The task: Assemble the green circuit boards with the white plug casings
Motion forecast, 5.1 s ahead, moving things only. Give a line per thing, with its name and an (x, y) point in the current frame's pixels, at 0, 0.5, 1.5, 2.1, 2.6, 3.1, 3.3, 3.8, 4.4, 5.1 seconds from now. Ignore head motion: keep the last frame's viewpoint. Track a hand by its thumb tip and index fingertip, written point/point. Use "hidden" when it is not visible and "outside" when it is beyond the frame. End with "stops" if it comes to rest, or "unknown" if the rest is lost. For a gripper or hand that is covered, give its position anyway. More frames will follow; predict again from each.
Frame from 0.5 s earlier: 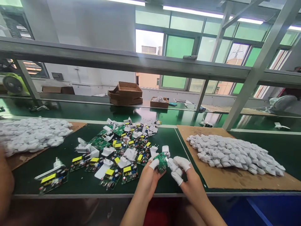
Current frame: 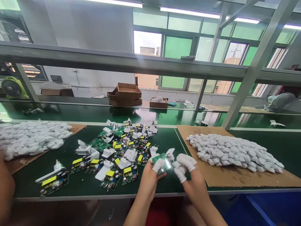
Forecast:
green circuit board with white plug casing: (162, 163) (163, 164) (162, 164) (157, 164) (159, 165) (156, 163) (159, 166) (156, 162) (158, 159) (160, 161)
small white putty lump: (179, 166) (190, 164) stops
left hand: (163, 159)/(161, 155) (160, 157)/(157, 153) (163, 159)/(159, 154) (160, 163)/(156, 154) (154, 160)/(156, 156) (143, 152)/(146, 149) (141, 149)/(146, 148) (154, 157)/(154, 153) (157, 157)/(154, 150) (160, 159)/(159, 154)
right hand: (179, 167)/(177, 158) (174, 168)/(172, 174) (163, 163)/(160, 158) (167, 160)/(165, 165) (136, 120)/(136, 117) (152, 118)/(154, 117) (161, 124)/(162, 123) (174, 158)/(172, 163) (159, 156)/(156, 157) (163, 158)/(158, 159)

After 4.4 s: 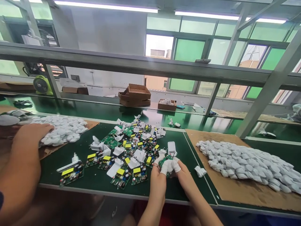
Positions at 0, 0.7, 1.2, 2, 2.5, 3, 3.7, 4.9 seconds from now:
green circuit board with white plug casing: (167, 163) (170, 165) (173, 169) (174, 166) (174, 166) (176, 170) (182, 175) (181, 170)
small white putty lump: (200, 171) (200, 171) (200, 171) (200, 171) (203, 170) (185, 172) (189, 174) (193, 167)
left hand: (167, 161)/(163, 153) (170, 163)/(169, 158) (177, 170)/(171, 157) (175, 168)/(167, 159) (178, 165)/(172, 155) (181, 174)/(177, 161) (178, 180)/(181, 169) (179, 176)/(177, 165)
right hand: (170, 160)/(166, 161) (174, 163)/(168, 163) (178, 161)/(169, 168) (173, 166)/(170, 163) (201, 174)/(200, 169) (182, 178)/(180, 167) (189, 180)/(188, 173) (194, 172)/(189, 166)

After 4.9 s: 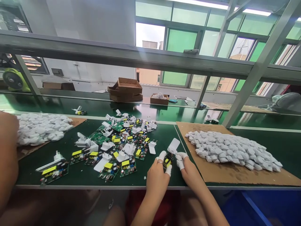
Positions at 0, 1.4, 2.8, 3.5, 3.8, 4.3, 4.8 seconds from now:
green circuit board with white plug casing: (168, 160) (177, 168) (183, 151) (168, 146) (165, 141) (163, 143) hidden
small white putty lump: (180, 156) (181, 149) stops
left hand: (166, 165)/(165, 155) (164, 158)/(162, 148) (159, 174)/(165, 167) (162, 159)/(165, 156) (164, 166)/(167, 158) (165, 171)/(166, 162) (160, 166)/(166, 155)
right hand: (181, 160)/(176, 156) (166, 167)/(170, 149) (167, 174)/(168, 156) (166, 174)/(167, 155) (166, 175)/(167, 156) (168, 172)/(168, 154) (166, 172)/(166, 150)

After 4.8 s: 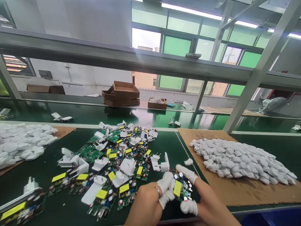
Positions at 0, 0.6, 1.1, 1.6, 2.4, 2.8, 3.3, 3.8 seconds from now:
green circuit board with white plug casing: hidden (148, 121) (140, 119) stops
green circuit board with white plug casing: (147, 156) (147, 156) (148, 156) (169, 181) (166, 178) (163, 175) (162, 181) (164, 181)
small white putty lump: (189, 162) (189, 162) hidden hidden (188, 161) (172, 175) (186, 168) hidden
left hand: (171, 192)/(177, 176) (169, 191)/(170, 177) (165, 191)/(166, 177) (178, 205)/(169, 172) (162, 170)/(163, 165) (169, 176)/(166, 165) (169, 177)/(163, 169) (172, 179)/(165, 167)
right hand: (180, 201)/(176, 169) (157, 128)/(160, 126) (160, 157)/(158, 156) (176, 171)/(175, 181) (191, 164)/(188, 165) (173, 180)/(169, 173) (184, 166)/(179, 167) (170, 176)/(162, 169)

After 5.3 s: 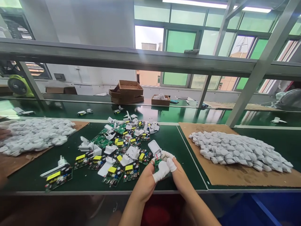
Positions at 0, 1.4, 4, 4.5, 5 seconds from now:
small white putty lump: hidden hidden (173, 161) (173, 156) (173, 150)
left hand: (169, 171)/(165, 155) (160, 157)/(160, 152) (163, 159)/(158, 149) (162, 161)/(158, 154) (170, 167)/(165, 157)
right hand: (167, 158)/(160, 153) (159, 164)/(158, 151) unknown

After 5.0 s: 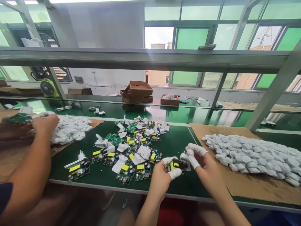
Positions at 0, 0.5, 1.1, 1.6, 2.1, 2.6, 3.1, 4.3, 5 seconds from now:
green circuit board with white plug casing: (176, 165) (175, 166) (171, 164) (182, 171) (179, 171) (179, 172) (182, 173) (176, 174) (176, 173)
left hand: (183, 169)/(177, 159) (183, 172)/(177, 155) (176, 163)/(170, 149) (176, 163)/(180, 155) (173, 158)/(177, 157) (171, 162)/(176, 157) (177, 168)/(183, 165) (175, 165)/(176, 159) (172, 166)/(176, 156)
right hand: (188, 157)/(186, 148) (185, 167)/(176, 159) (182, 169)/(183, 153) (179, 177)/(181, 157) (178, 177)/(179, 158) (178, 178)/(178, 161) (179, 179)/(180, 159) (176, 180)/(175, 163) (176, 182)/(175, 165)

